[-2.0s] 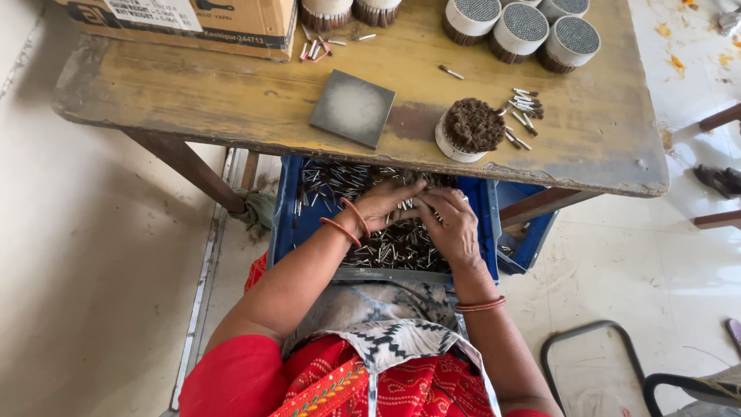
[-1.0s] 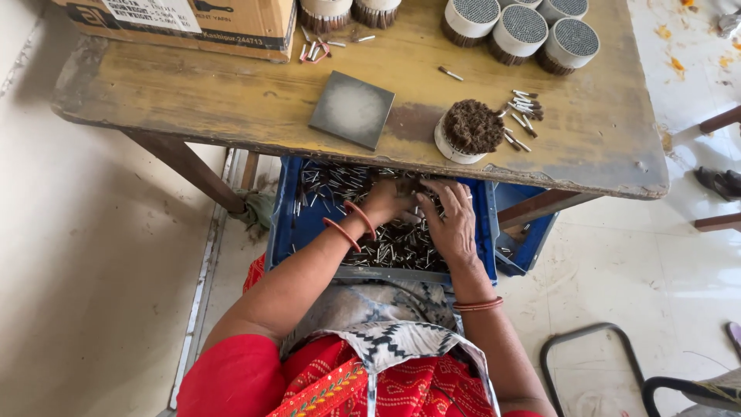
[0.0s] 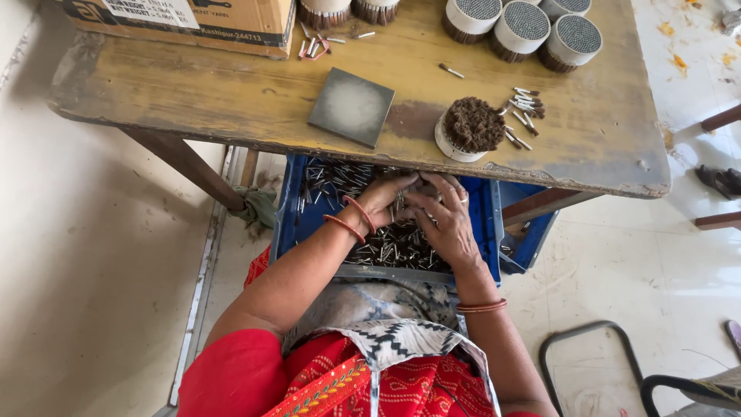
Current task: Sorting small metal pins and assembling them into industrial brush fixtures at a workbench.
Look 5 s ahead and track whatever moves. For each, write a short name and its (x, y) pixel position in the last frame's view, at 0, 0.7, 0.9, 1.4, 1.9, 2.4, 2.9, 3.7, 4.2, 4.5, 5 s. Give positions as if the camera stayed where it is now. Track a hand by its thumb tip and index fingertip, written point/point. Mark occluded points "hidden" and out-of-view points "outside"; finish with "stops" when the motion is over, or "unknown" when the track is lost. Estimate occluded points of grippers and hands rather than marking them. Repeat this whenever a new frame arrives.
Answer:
white ring holder filled with brown bristle pins: (469, 129) (469, 129) (469, 129) (469, 129) (469, 129) (469, 129) (469, 129) (469, 129) (469, 129) (469, 123) (474, 113)
handful of bristle-tipped metal pins: (408, 197) (421, 194) (419, 192) (415, 193) (414, 200) (413, 192) (418, 189) (417, 200) (431, 192) (491, 156) (480, 117)
left hand: (414, 175)/(424, 177) (433, 197)/(441, 193) (430, 201)/(436, 198) (429, 206)/(437, 195) (430, 217)/(439, 194) (414, 180)/(415, 178) (418, 176)/(424, 172) (432, 216)/(440, 207) (439, 210)/(440, 181) (462, 170)/(457, 103) (486, 139)/(473, 54)
right hand: (416, 210)/(413, 188) (443, 190)/(442, 187) (449, 186)/(448, 184) (407, 221)/(429, 172) (396, 227)/(410, 176) (412, 217)/(403, 212) (419, 202)/(414, 191) (409, 220)/(412, 177) (427, 207)/(426, 191) (497, 159)/(493, 144) (491, 118)/(477, 110)

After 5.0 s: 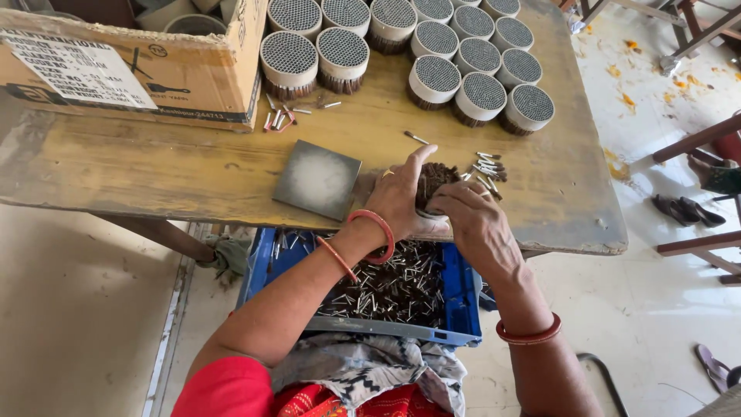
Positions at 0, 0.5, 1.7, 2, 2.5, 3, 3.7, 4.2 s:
white ring holder filled with brown bristle pins: (435, 189) (439, 193) (426, 188) (424, 180) (424, 193) (423, 187) (422, 180) (416, 173)
left hand: (447, 222)/(429, 143) (443, 236)/(440, 152) (440, 203)/(411, 136) (435, 204)/(400, 132) (437, 224)/(416, 136) (431, 224)/(403, 132) (432, 210)/(394, 131) (434, 194)/(394, 132)
right hand: (448, 209)/(435, 202) (442, 215)/(433, 210) (400, 227)/(416, 155) (412, 214)/(428, 148) (452, 209)/(458, 143) (472, 174)/(484, 145) (428, 206)/(435, 152) (503, 184)/(490, 162)

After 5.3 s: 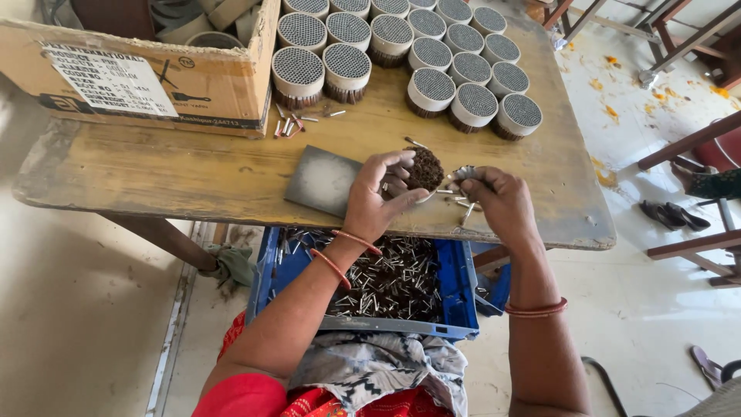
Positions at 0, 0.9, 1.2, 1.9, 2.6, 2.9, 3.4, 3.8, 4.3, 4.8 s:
white ring holder filled with brown bristle pins: (421, 173) (420, 172) (420, 172) (424, 185) (429, 192) (426, 188) (427, 194) (421, 197) (416, 175) (419, 184)
small bunch of bristle-tipped metal pins: (463, 175) (417, 176) (430, 180) (458, 204) (439, 214) (428, 206) hidden hidden hidden hidden
left hand: (426, 194)/(409, 154) (411, 180)/(410, 171) (417, 187)/(415, 181) (428, 178)/(399, 137) (434, 228)/(432, 144) (427, 216)/(419, 136) (435, 232)/(430, 142) (429, 219)/(418, 132) (427, 183)/(380, 131) (433, 212)/(415, 146)
right hand: (467, 184)/(463, 178) (431, 197)/(432, 171) (426, 191)/(423, 177) (458, 208)/(452, 198) (450, 218)/(434, 209) (440, 216)/(426, 207) (432, 220)/(425, 210) (402, 222)/(426, 153) (492, 169)/(469, 144) (430, 227)/(437, 210)

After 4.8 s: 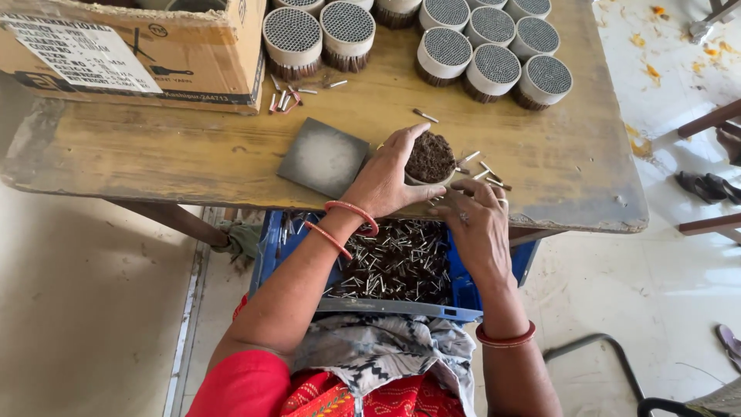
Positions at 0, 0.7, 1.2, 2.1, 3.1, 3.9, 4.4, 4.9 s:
blue plastic crate of pins: (369, 259) (369, 259) (369, 259) (369, 259) (369, 259) (365, 274) (372, 276) (374, 274)
left hand: (441, 194)/(423, 120) (444, 183)/(413, 115) (442, 179)/(416, 122) (437, 210)/(419, 111) (432, 199)/(405, 108) (383, 253)/(382, 232) (387, 284)/(369, 230) (378, 273)/(376, 264)
right hand: (439, 210)/(446, 192) (430, 199)/(434, 190) (426, 195)/(433, 185) (413, 197)/(441, 117) (443, 173)/(456, 120) (391, 334)/(384, 330) (389, 330)/(387, 326) (392, 332)/(385, 311)

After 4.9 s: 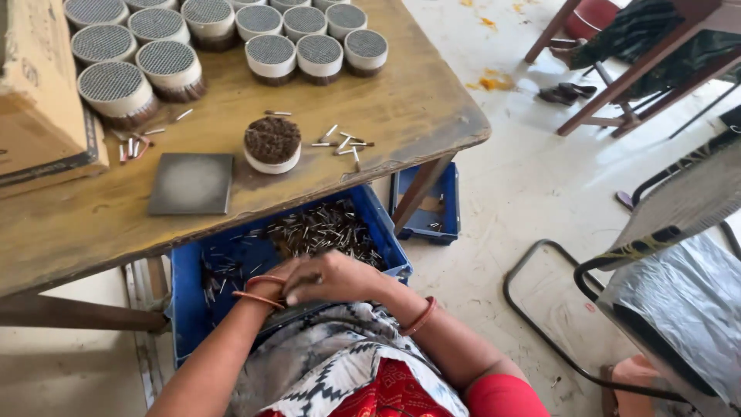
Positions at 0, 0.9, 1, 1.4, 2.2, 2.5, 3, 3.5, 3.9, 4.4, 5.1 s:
handful of bristle-tipped metal pins: hidden (294, 237) (297, 241) (282, 246) (276, 239) (283, 241) (289, 255) (287, 245) (280, 245) (284, 246) (289, 246)
left hand: (308, 275)/(305, 268) (309, 236)/(304, 232) (321, 258)/(297, 229) (286, 222)/(298, 231) (294, 230)/(300, 231) (307, 253)/(295, 239) (301, 238)/(310, 233) (302, 245)/(301, 241) (282, 222)/(288, 220) (288, 221)/(298, 220) (304, 244)/(308, 238)
right hand: (296, 309)/(289, 296) (297, 243)/(296, 229) (293, 250)/(290, 230) (287, 256)/(284, 245) (286, 253)/(282, 243) (290, 254)/(281, 245) (281, 276)/(275, 233) (290, 255)/(282, 248) (293, 255)/(273, 247) (292, 252)/(284, 239) (299, 243)/(289, 235)

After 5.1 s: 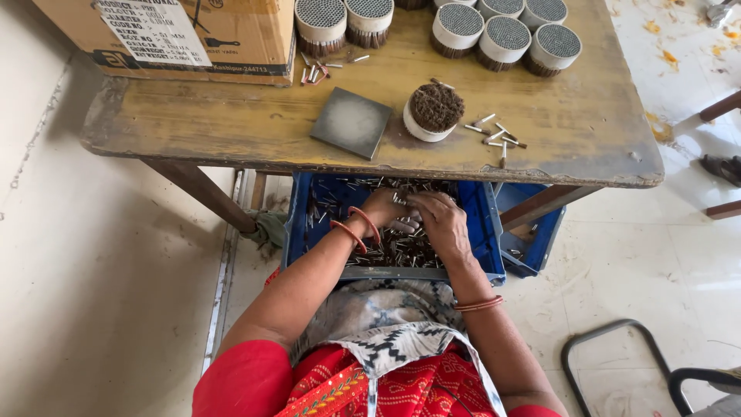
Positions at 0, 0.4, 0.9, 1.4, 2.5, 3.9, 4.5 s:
left hand: (414, 210)/(418, 205) (402, 180)/(407, 182) (405, 185)/(413, 187) (413, 208)/(417, 200) (416, 221)/(424, 210) (419, 214)/(427, 193) (417, 211)/(423, 198)
right hand: (420, 205)/(415, 194) (402, 219)/(394, 207) (400, 214)/(403, 207) (411, 204)/(409, 188) (397, 228)/(398, 189) (419, 204)/(420, 189) (420, 202)/(420, 194)

